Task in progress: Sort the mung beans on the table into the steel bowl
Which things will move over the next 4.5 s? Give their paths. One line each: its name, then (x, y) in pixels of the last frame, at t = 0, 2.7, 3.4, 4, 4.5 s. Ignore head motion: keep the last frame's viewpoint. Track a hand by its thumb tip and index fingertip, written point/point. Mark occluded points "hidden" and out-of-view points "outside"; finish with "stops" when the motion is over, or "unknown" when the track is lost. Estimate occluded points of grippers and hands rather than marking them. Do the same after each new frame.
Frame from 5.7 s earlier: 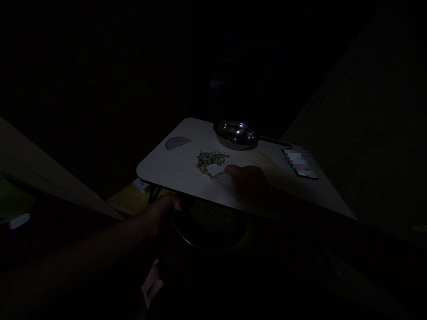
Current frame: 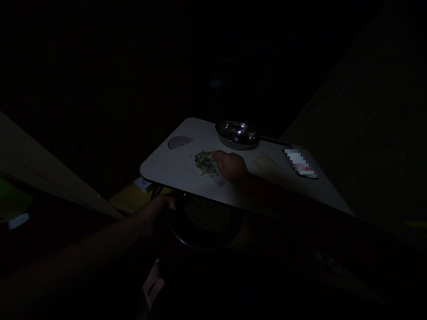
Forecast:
clear plastic protractor: (216, 172) (227, 191) (230, 175) (233, 183) (235, 184)
right hand: (217, 159)/(214, 156) (236, 181)/(229, 179) (238, 169)/(232, 166) (243, 173)/(235, 172) (245, 174)/(238, 173)

